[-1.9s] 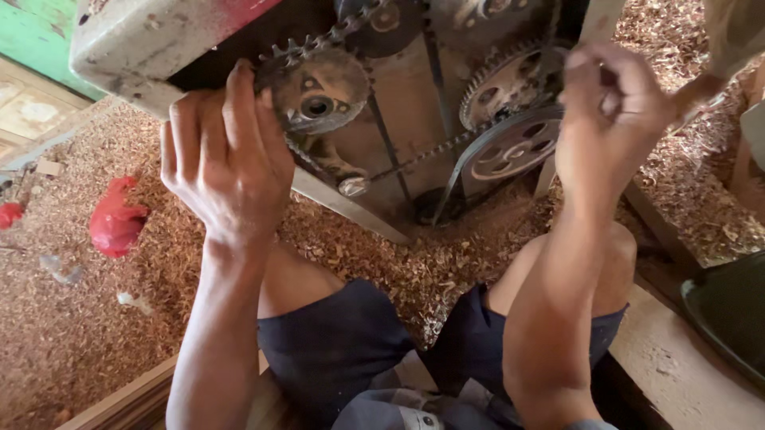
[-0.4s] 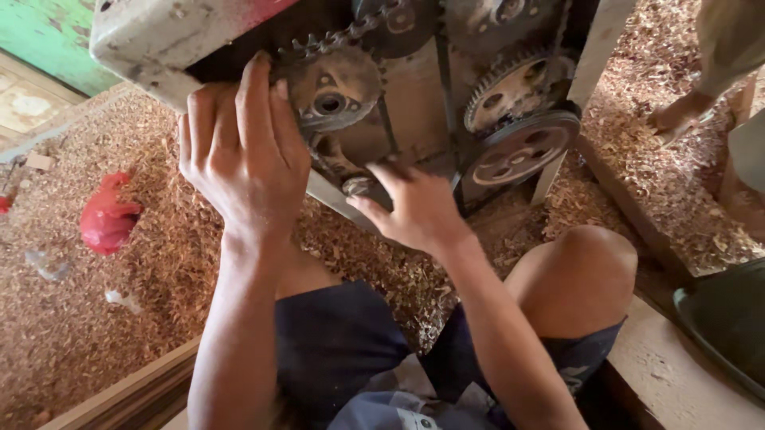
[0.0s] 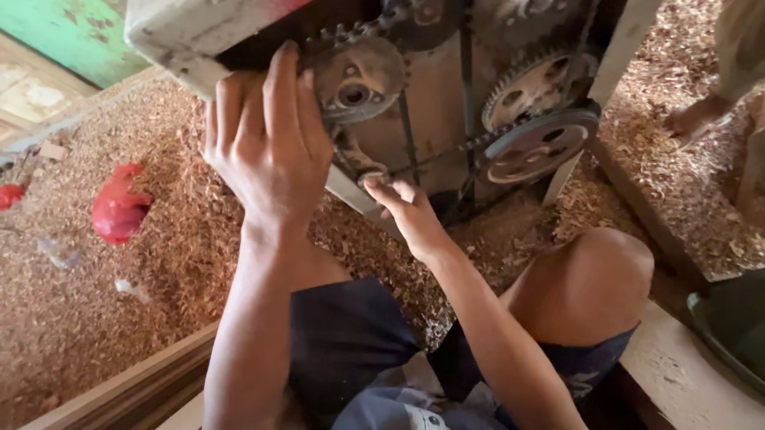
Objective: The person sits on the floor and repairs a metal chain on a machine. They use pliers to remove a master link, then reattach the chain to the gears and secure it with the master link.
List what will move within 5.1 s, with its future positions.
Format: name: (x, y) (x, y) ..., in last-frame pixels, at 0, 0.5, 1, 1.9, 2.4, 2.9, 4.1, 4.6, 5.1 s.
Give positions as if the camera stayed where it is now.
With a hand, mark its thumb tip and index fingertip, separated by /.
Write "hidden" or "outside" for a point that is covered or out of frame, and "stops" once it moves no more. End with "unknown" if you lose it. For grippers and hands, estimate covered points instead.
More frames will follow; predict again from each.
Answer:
metal roller chain: (353, 32) (350, 29) (371, 16) outside (344, 130) (325, 120) (284, 91) (279, 86) (287, 81)
left hand: (298, 65)/(284, 39) (292, 74)/(285, 34) (289, 62)/(282, 27) (289, 22)/(279, 44) (354, 20)/outside (255, 36)/(291, 5) (264, 100)/(256, 79) (256, 106)/(249, 88) (269, 111)/(258, 100)
right hand: (372, 183)/(367, 190) (380, 177)/(372, 181) (382, 176)/(378, 183) (383, 175)/(383, 178) (382, 174)/(380, 175) (385, 173)/(379, 170) (387, 173)/(382, 176) (389, 171)/(379, 171) (386, 171)/(375, 170)

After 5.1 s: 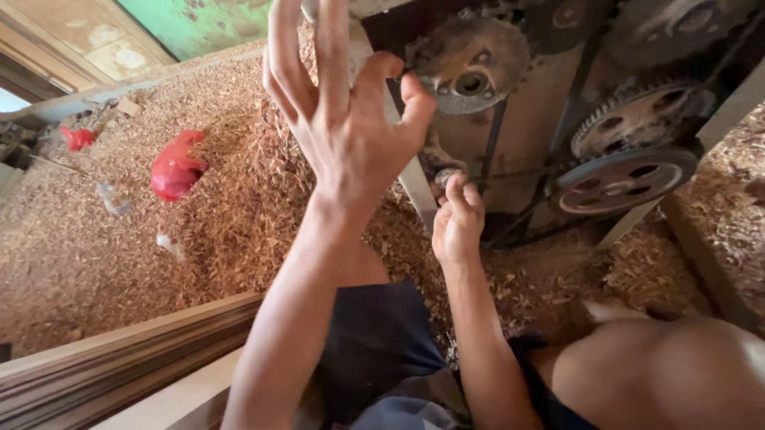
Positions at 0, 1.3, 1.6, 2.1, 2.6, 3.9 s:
metal roller chain: (409, 62) (407, 56) (404, 57) (406, 55) (400, 63) (415, 45)
left hand: (382, 88)/(374, 75) (402, 86)/(387, 78) (398, 83)/(384, 77) (403, 91)/(384, 84) (392, 99)/(379, 80) (405, 66)/(392, 63)
right hand: (460, 178)/(446, 176) (458, 180)/(440, 173) (455, 178)/(438, 169) (451, 180)/(436, 163) (450, 181)/(432, 175) (451, 182)/(447, 190)

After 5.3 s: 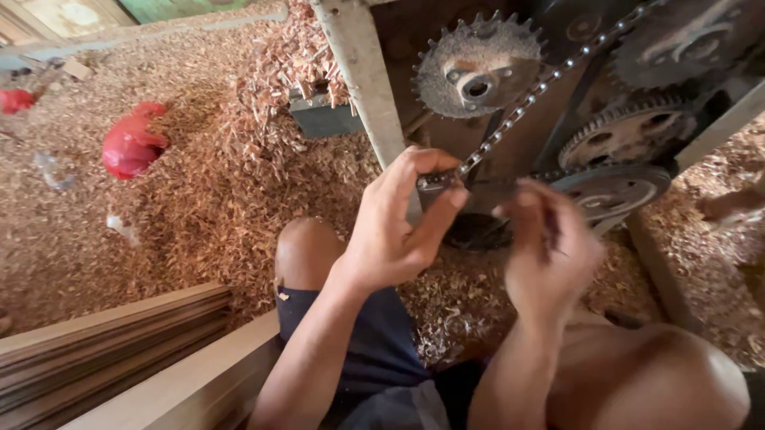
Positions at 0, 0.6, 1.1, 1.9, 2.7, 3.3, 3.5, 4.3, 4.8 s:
metal roller chain: (502, 129) (498, 137) (501, 140) (488, 157) (473, 152) (483, 155) (489, 156) (495, 155) (490, 159)
left hand: (456, 196)/(448, 165) (445, 166)/(460, 160) (452, 174)/(463, 163) (449, 174)/(465, 163) (453, 158)/(458, 142) (470, 163)/(472, 148) (472, 163)/(476, 147) (482, 162)/(484, 148) (461, 163)/(484, 153)
right hand: (525, 191)/(519, 184) (495, 168)/(475, 176) (494, 170)/(483, 176) (523, 151)/(521, 156) (486, 171)/(495, 154) (495, 159)/(504, 147) (496, 169)/(510, 154) (506, 165)/(519, 157) (500, 165)/(518, 160)

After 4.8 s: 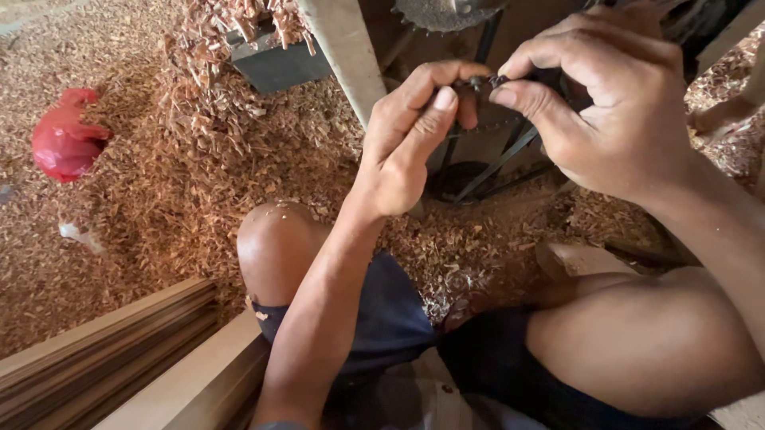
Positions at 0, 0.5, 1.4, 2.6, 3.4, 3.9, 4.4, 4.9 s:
metal roller chain: (488, 82) (490, 92) (501, 97) (500, 100) (501, 116) (514, 98) (529, 73) hidden
left hand: (452, 95)/(478, 77) (471, 117)/(478, 93) (488, 100)/(490, 88) (490, 88)/(491, 90) (484, 113)/(486, 118) (476, 113)/(474, 128) (470, 105)/(481, 113) (506, 132)/(512, 135)
right hand: (502, 88)/(525, 77) (507, 94)/(528, 85) (516, 93)/(524, 92) (513, 93)/(524, 96) (505, 118)/(514, 105) (535, 122)/(557, 108) (517, 125)/(496, 127) (512, 125)/(485, 101)

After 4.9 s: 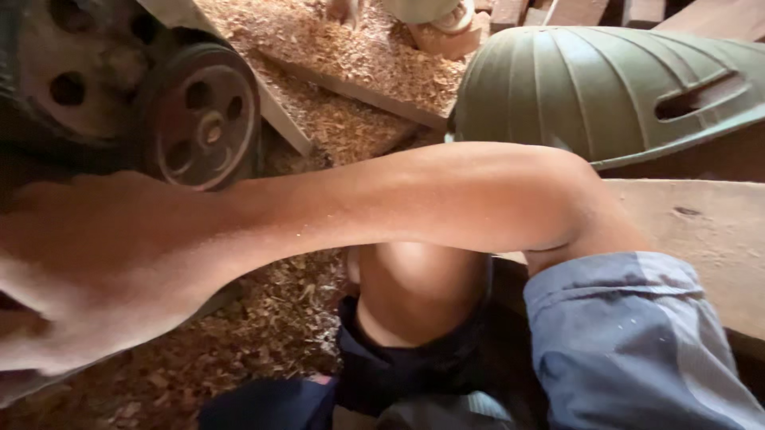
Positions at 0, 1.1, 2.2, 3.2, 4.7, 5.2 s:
metal roller chain: hidden outside hidden outside (0, 282) (47, 274)
left hand: (47, 296)/(88, 268) outside outside outside outside (34, 325)/(19, 286)
right hand: outside outside/(2, 306) unknown

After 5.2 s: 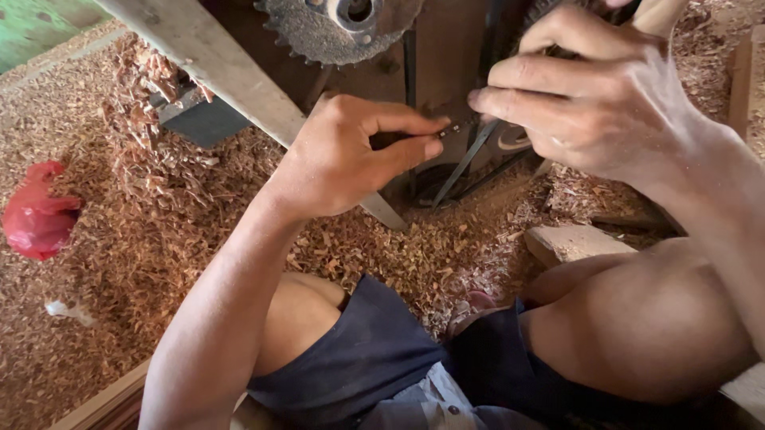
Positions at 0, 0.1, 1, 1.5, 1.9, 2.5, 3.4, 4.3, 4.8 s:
metal roller chain: (458, 125) (458, 128) (453, 138) (443, 141) (417, 136) (383, 141) (457, 151) (485, 126) (496, 127)
left hand: (434, 151)/(439, 121) (437, 149)/(441, 123) (419, 158)/(431, 135) (439, 151)/(429, 145) (421, 157)/(410, 145) (403, 177)/(390, 158) (458, 157)/(440, 147) (464, 151)/(454, 131) (471, 159)/(464, 132)
right hand: (495, 100)/(496, 98) (490, 105)/(493, 100) (510, 133)/(497, 129) (511, 179)/(501, 169) (495, 214)/(487, 201) (505, 216)/(497, 200) (485, 229)/(476, 221) (493, 214)/(495, 203) (551, 195)/(537, 183)

